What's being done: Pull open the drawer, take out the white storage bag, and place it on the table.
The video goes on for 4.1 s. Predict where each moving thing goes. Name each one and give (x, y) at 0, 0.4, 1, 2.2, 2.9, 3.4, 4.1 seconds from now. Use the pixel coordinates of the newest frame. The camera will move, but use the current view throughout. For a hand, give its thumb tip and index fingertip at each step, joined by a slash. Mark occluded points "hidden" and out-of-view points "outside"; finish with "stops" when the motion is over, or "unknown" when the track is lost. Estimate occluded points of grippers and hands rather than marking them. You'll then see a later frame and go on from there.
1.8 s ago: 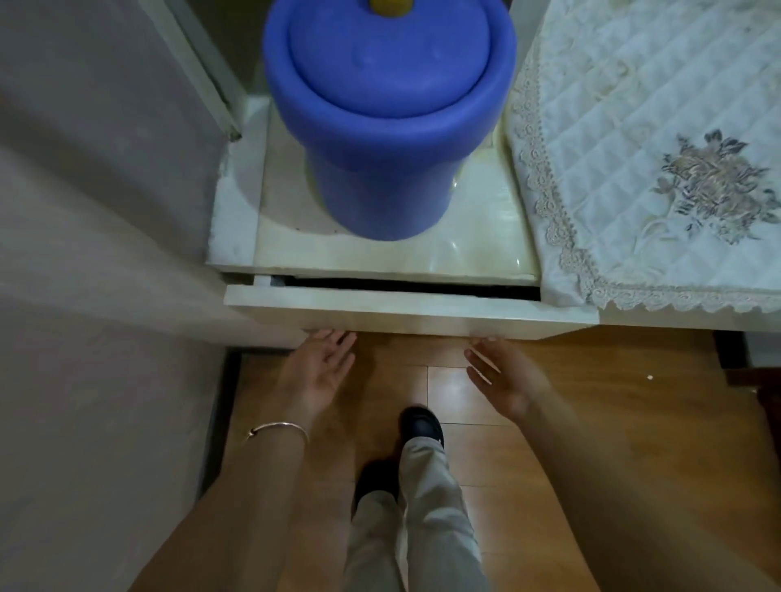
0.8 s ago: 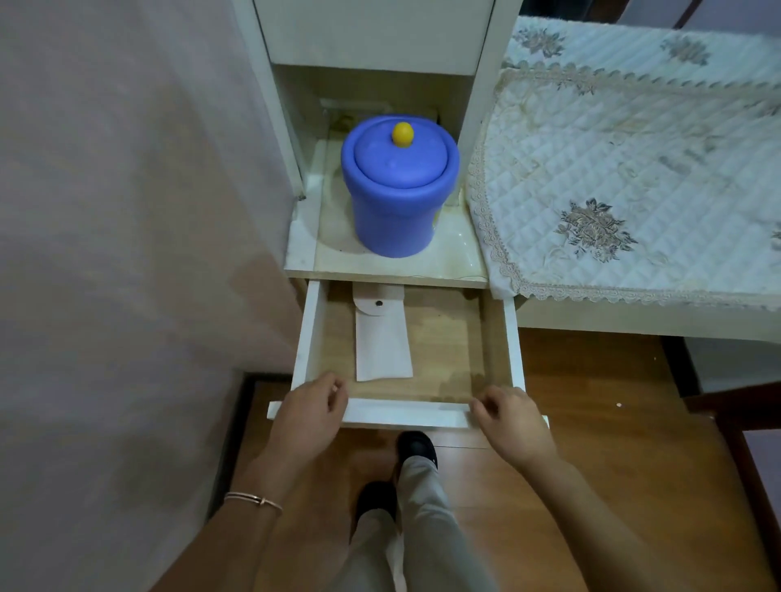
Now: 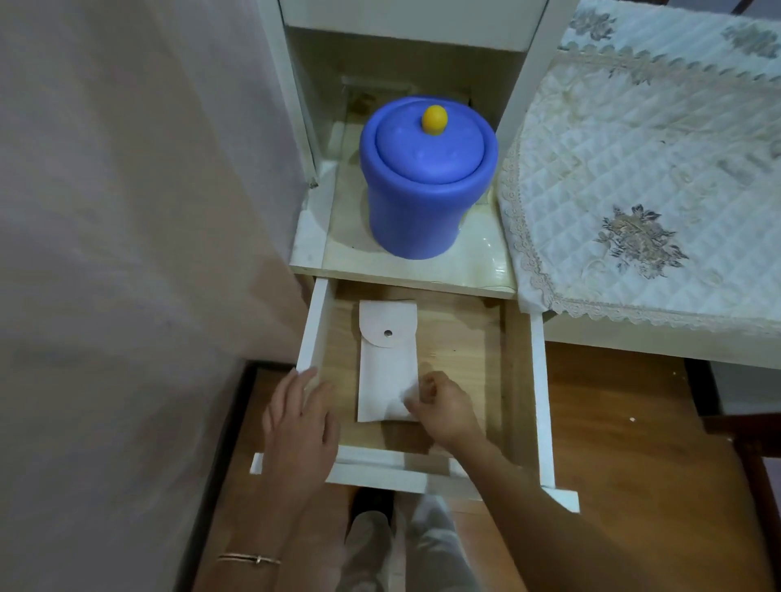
white snap-button storage bag: (388, 360) (391, 356) (564, 326) (649, 207) (664, 214) (668, 220) (668, 220)
left hand: (329, 412)/(332, 392) (329, 416)/(328, 390) (343, 427)/(336, 417) (365, 386)/(327, 347) (362, 399)/(326, 358) (355, 416)/(337, 374) (301, 475)/(304, 448)
right hand: (406, 394)/(418, 386) (402, 381)/(412, 372) (572, 363)/(583, 369) (616, 241)/(641, 209) (637, 249)/(656, 222) (567, 344)/(571, 319) (477, 504)/(492, 492)

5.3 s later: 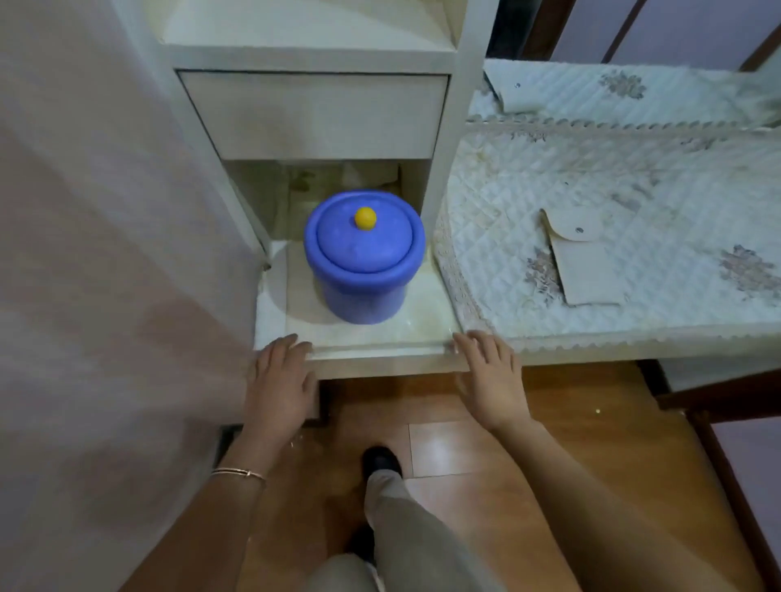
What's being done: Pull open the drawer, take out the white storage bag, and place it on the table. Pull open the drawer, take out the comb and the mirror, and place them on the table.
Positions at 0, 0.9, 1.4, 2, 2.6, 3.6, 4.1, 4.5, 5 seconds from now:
wide white wooden drawer: (653, 350) (653, 350) (653, 350) (653, 350) (644, 361) (710, 436) (739, 547) (731, 556) (731, 556)
small white comb: hidden hidden hidden hidden hidden (661, 428) (661, 428) (661, 428) (631, 417)
yellow hand mirror: hidden hidden hidden hidden hidden (741, 436) (741, 436) (741, 436) (709, 426)
right hand: (459, 380)/(458, 340) outside outside (708, 409)/(697, 411) (674, 377)/(659, 369) (766, 425)/(755, 416) outside (770, 482)/(770, 495) (707, 460)/(709, 458)

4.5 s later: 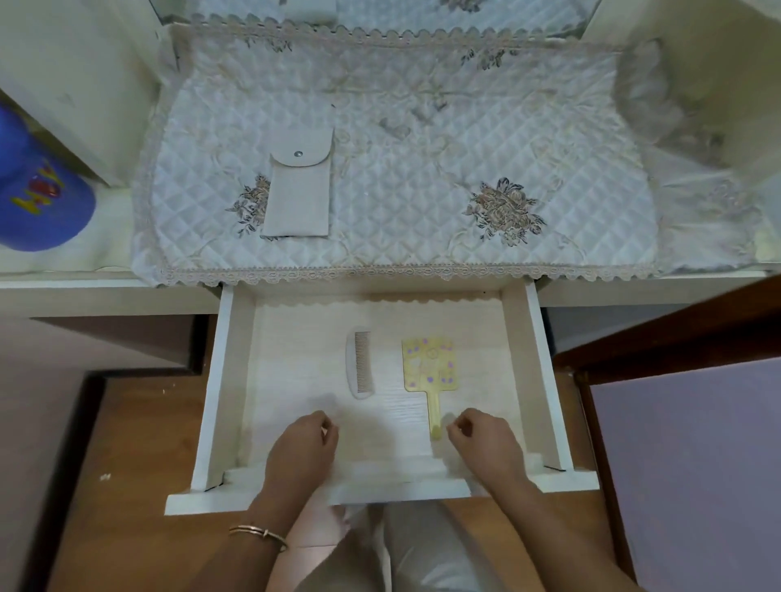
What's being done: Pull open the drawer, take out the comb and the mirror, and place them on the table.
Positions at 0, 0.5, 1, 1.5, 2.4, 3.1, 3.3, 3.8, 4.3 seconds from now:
wide white wooden drawer: (384, 486) (384, 486) (384, 486) (384, 486) (384, 486) (385, 449) (383, 389) (378, 307) (388, 302)
small white comb: (359, 364) (360, 355) (351, 334) (370, 176) (377, 185) stops
yellow hand mirror: (430, 372) (430, 364) (420, 327) (439, 165) (431, 175) stops
left hand: (333, 420)/(331, 428) (370, 382)/(342, 375) (347, 362)/(347, 352) (374, 192)/(367, 183) (304, 397)/(307, 387) (299, 463)/(297, 441) (298, 403)/(295, 384) (307, 303)/(292, 278) (306, 325)/(301, 303)
right hand: (453, 419)/(454, 432) (432, 399)/(441, 398) (423, 372)/(428, 370) (434, 189)/(438, 193) (458, 406)/(459, 394) (449, 457)/(459, 434) (447, 391)/(458, 365) (444, 300)/(455, 262) (477, 339)/(482, 304)

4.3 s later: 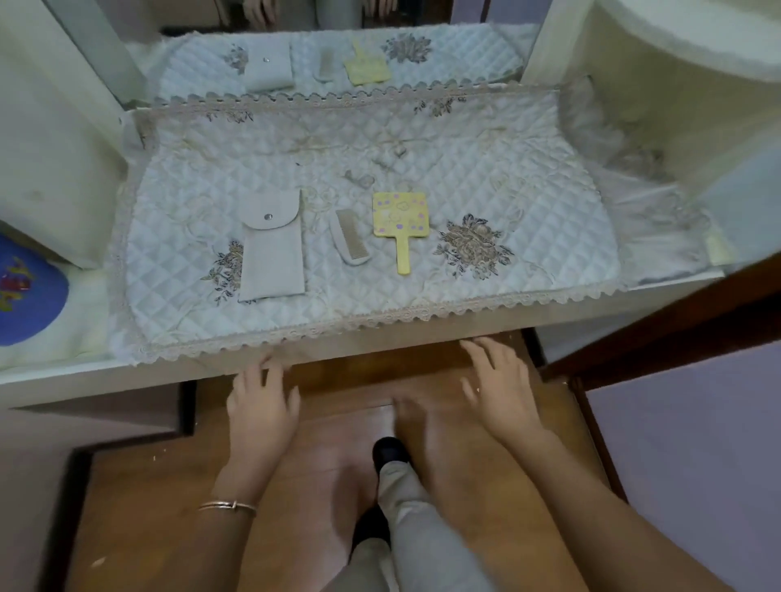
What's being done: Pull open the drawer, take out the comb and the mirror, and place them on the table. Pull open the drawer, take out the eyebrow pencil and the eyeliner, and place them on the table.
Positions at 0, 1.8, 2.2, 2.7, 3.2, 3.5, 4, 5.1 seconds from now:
small white wooden drawer: (628, 300) (628, 300) (628, 300) (618, 304) (692, 322) (674, 330) (737, 422) (725, 417)
thin silver eyebrow pencil: hidden hidden hidden hidden hidden hidden (628, 354) (579, 340)
black eyeliner pen: hidden hidden hidden hidden hidden hidden (684, 332) (629, 350)
left hand: (293, 389)/(285, 366) (547, 398)/(557, 400) (562, 365)/(560, 366) (544, 342)/(538, 325) (632, 365)/(626, 352) (608, 347)/(579, 333) (666, 417)/(634, 439) (579, 364)/(564, 362)
right hand: (465, 381)/(465, 345) (741, 419)/(735, 416) (672, 339)/(667, 340) (634, 320)/(642, 307) (715, 342)/(703, 331) (706, 319)/(691, 319) (747, 400)/(761, 416) (625, 361)/(624, 359)

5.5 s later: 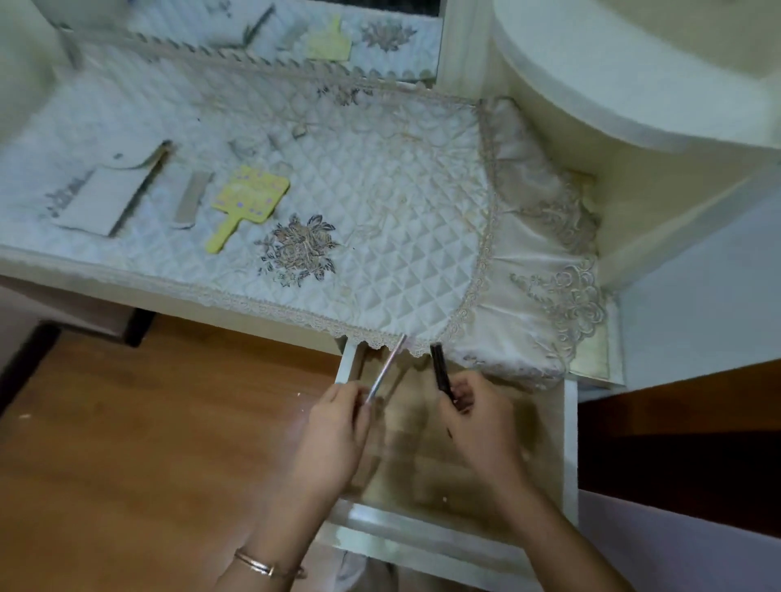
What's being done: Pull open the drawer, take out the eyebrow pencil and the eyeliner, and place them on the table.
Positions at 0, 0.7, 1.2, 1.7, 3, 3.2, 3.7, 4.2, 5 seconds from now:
small white wooden drawer: (433, 547) (433, 547) (433, 547) (419, 546) (442, 366) (457, 359) (457, 359) (457, 359) hidden
thin silver eyebrow pencil: (384, 370) (333, 223) (334, 237) stops
black eyeliner pen: (443, 376) (400, 244) stops
left hand: (367, 397)/(371, 388) (325, 241)/(324, 239) (322, 436)/(332, 428) (311, 530)/(310, 506) (350, 351)/(353, 308) (337, 387)/(340, 367) outside outside outside
right hand: (438, 393)/(443, 394) (392, 233)/(412, 228) (481, 461)/(479, 457) outside/(509, 590) (516, 367)/(537, 338) (520, 394)/(529, 367) (381, 486)/(386, 476) (91, 480)/(97, 474) outside

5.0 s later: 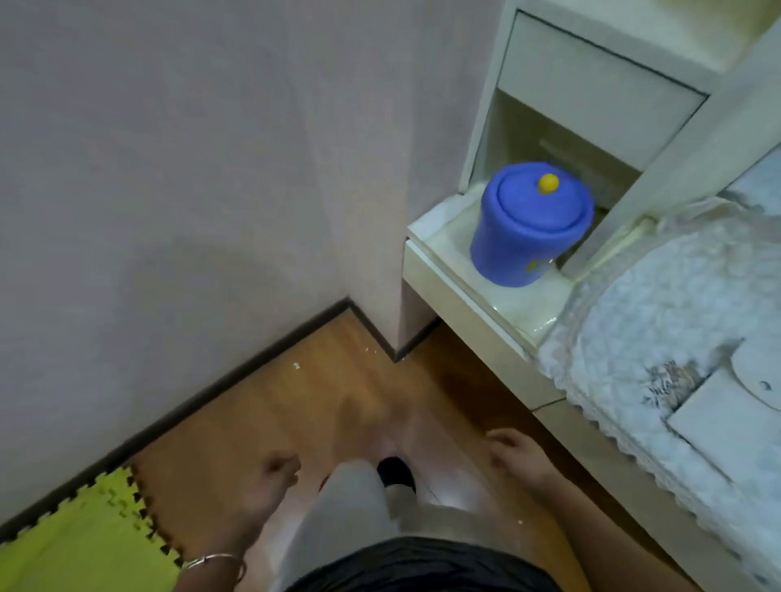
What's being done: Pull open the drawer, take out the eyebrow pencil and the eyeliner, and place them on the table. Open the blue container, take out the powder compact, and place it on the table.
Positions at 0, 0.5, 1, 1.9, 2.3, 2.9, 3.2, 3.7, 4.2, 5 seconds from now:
blue lid with yellow knob: (543, 198) (543, 198) (543, 198) (539, 193) (597, 233) (603, 260) (559, 200) (538, 194) stops
round white powder compact: hidden hidden hidden hidden (537, 201) (554, 201) (510, 146) (489, 148) (557, 214) (735, 420)

